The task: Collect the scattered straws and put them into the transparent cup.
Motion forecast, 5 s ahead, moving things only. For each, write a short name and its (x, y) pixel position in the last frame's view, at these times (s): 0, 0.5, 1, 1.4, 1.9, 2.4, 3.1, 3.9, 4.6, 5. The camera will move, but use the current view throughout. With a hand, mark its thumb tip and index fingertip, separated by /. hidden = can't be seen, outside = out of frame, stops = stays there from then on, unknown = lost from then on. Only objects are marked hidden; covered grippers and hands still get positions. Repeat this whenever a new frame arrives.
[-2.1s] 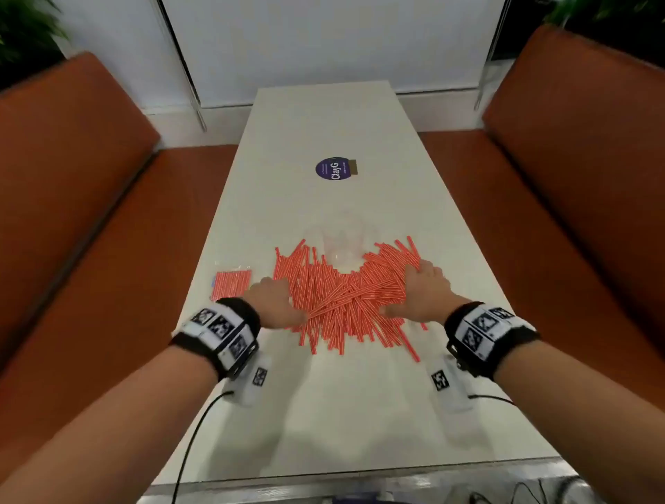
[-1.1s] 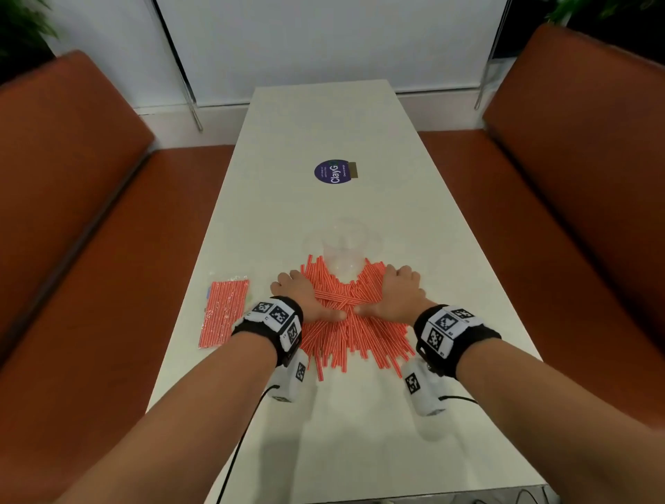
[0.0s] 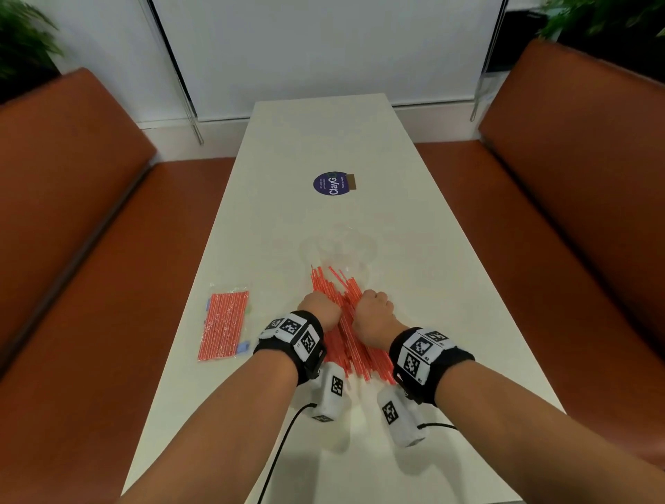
bunch of orange straws: hidden (383, 272) (372, 136) (341, 188) (328, 235) (340, 218) stops
bunch of orange straws: hidden (305, 290) (292, 281) (278, 277) (289, 272) (293, 252) (315, 248) (312, 243) (310, 238) (310, 206)
left hand: (329, 311)/(331, 315) (320, 308)/(322, 302) (296, 279)/(294, 267) (283, 272)/(276, 264) (299, 276)/(292, 268) (297, 250)/(295, 240) (332, 257)/(336, 246) (351, 287)/(357, 270) (320, 229)/(322, 223) (314, 193)/(312, 183)
right hand: (363, 317)/(368, 301) (385, 287)/(384, 285) (370, 139)/(369, 139) (341, 195)/(343, 191) (331, 200)/(334, 200) (313, 330)/(326, 296) (335, 281)/(339, 255) (317, 229)/(311, 225) (341, 261)/(376, 215) (334, 264)/(344, 225)

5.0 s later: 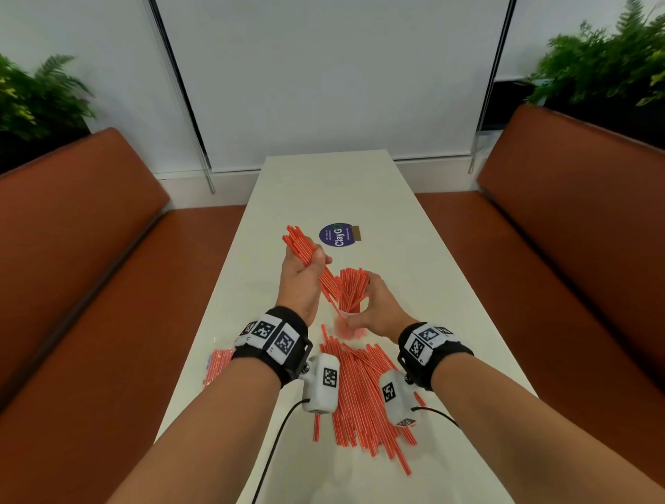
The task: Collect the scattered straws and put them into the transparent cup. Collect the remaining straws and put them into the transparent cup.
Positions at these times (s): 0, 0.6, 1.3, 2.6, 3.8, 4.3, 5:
bunch of orange straws: (317, 265) (350, 293) (355, 292) (359, 302) (350, 303) (343, 297) hidden
left hand: (321, 252)/(320, 244) (363, 296)/(363, 273) (358, 286)/(355, 275) (354, 282)/(351, 270) (375, 326)/(353, 296) (371, 329)/(347, 299) (340, 392)/(337, 337)
right hand: (340, 322)/(350, 280) (356, 336)/(361, 302) (342, 341)/(356, 291) (345, 342)/(361, 290) (338, 300)/(359, 263) (340, 293)/(351, 275) (357, 324)/(393, 317)

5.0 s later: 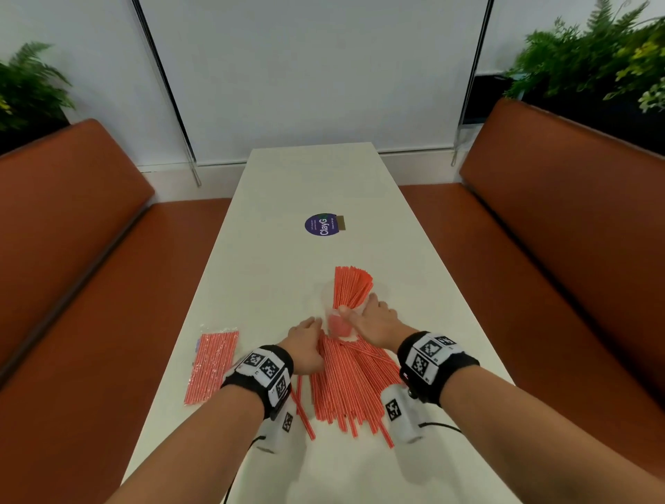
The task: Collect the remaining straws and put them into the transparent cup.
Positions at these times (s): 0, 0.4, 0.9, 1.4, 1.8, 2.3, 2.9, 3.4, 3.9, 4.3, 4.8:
bunch of orange straws: hidden hidden hidden hidden hidden (353, 288) (352, 241) (338, 279) hidden hidden hidden
bunch of orange straws: hidden hidden hidden hidden hidden (317, 338) (298, 319) (302, 315) (304, 312) (306, 313) (311, 282)
left hand: (324, 368)/(321, 318) (318, 391)/(297, 337) (329, 356)/(307, 355) (331, 357)/(329, 359) (332, 352)/(347, 348) (321, 338)/(326, 331) (298, 309)/(298, 295) (301, 305)/(301, 292) (304, 302)/(305, 289) (306, 304)/(308, 291) (319, 276)/(320, 263)
right hand: (339, 304)/(373, 299) (344, 358)/(383, 326) (345, 348)/(370, 341) (345, 366)/(352, 345) (338, 345)/(337, 344) (341, 275)/(341, 270) (348, 240)/(350, 227) (336, 243)/(336, 240) (314, 267)/(322, 251) (332, 259)/(333, 261) (317, 353)/(316, 311)

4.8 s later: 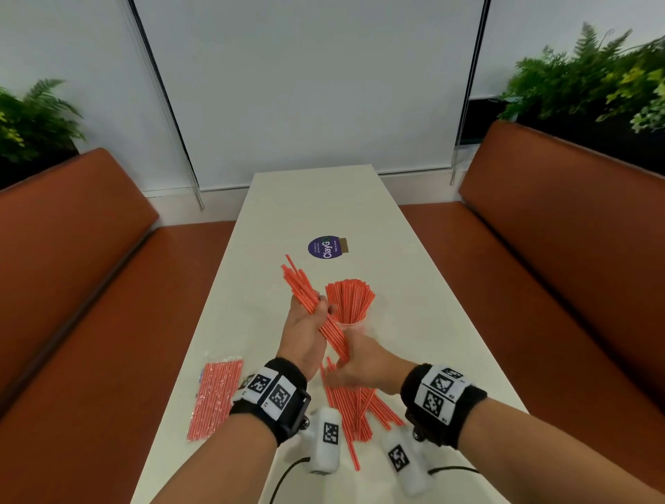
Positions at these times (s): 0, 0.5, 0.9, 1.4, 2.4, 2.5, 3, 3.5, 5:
bunch of orange straws: (355, 407) (355, 407) (355, 407) (355, 407) (355, 407) (355, 407) (355, 407) (355, 407) (346, 382)
bunch of orange straws: (317, 310) (335, 318) (329, 306) (329, 274) (349, 293) (352, 297) (344, 303) hidden hidden
left hand: (325, 304)/(326, 290) (348, 323)/(357, 301) (361, 331)/(371, 309) (335, 264)/(339, 259) (363, 287)/(340, 243) (367, 292)/(359, 258) (341, 284)/(330, 253) (341, 308)/(320, 274) (334, 390)/(340, 346)
right hand: (324, 384)/(322, 339) (344, 336)/(352, 298) (329, 305)/(328, 278) (348, 340)/(375, 277) (338, 338)/(350, 288) (342, 339)/(343, 295) (337, 337)/(356, 291) (324, 331)/(358, 272) (352, 388)/(361, 369)

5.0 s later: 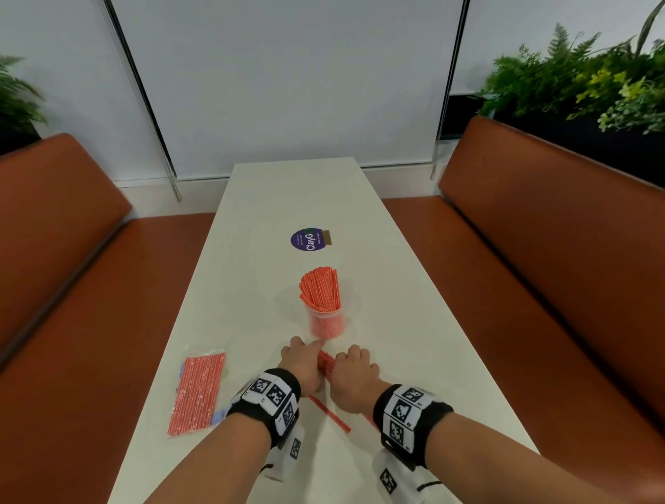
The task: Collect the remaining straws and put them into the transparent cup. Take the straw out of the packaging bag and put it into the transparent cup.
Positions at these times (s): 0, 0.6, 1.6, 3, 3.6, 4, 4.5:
bunch of orange straws: (330, 371) (326, 385) (348, 340) hidden hidden hidden hidden
left hand: (318, 380)/(324, 337) (313, 388)/(322, 360) (298, 372)/(287, 326) (346, 343)/(300, 298) (345, 343)/(325, 300) (343, 342)/(327, 303) (257, 346)/(240, 331)
right hand: (336, 377)/(344, 359) (326, 400)/(339, 371) (373, 350)/(361, 339) (309, 322)/(328, 264) (320, 308)/(317, 283) (319, 303)/(322, 280) (278, 327)/(260, 300)

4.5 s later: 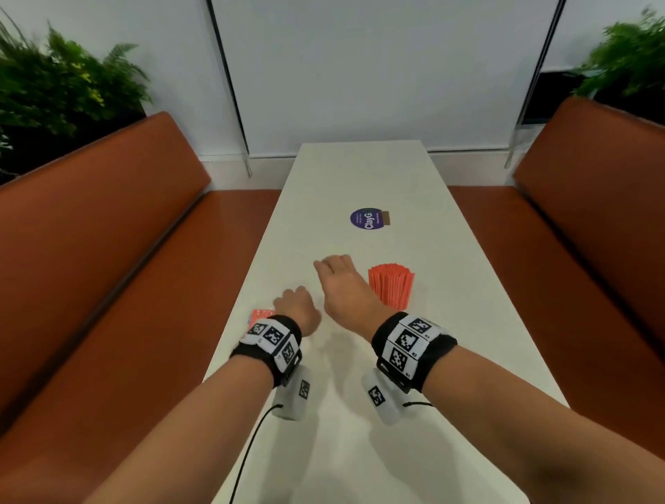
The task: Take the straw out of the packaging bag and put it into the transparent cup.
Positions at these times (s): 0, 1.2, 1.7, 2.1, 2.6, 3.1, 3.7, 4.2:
clear plastic straw bag: (260, 318) (311, 316) (379, 336) (384, 337) (385, 324) (378, 345) (390, 337) (382, 322)
bundle of orange striped straws: (260, 318) (314, 303) (372, 318) (389, 319) (388, 319) (411, 309) (416, 297) (408, 300)
left hand: (315, 306)/(300, 292) (332, 297)/(326, 308) (386, 328)/(396, 320) (390, 325)/(394, 318) (397, 334)/(395, 295) (375, 319)/(390, 329) (389, 315)/(397, 328) (380, 307)/(379, 316)
right hand: (336, 290)/(322, 264) (312, 349)/(300, 335) (366, 375)/(344, 340) (370, 301)/(373, 308) (388, 286)/(380, 295) (434, 259)/(430, 264) (430, 254)/(423, 260) (419, 263)/(408, 269)

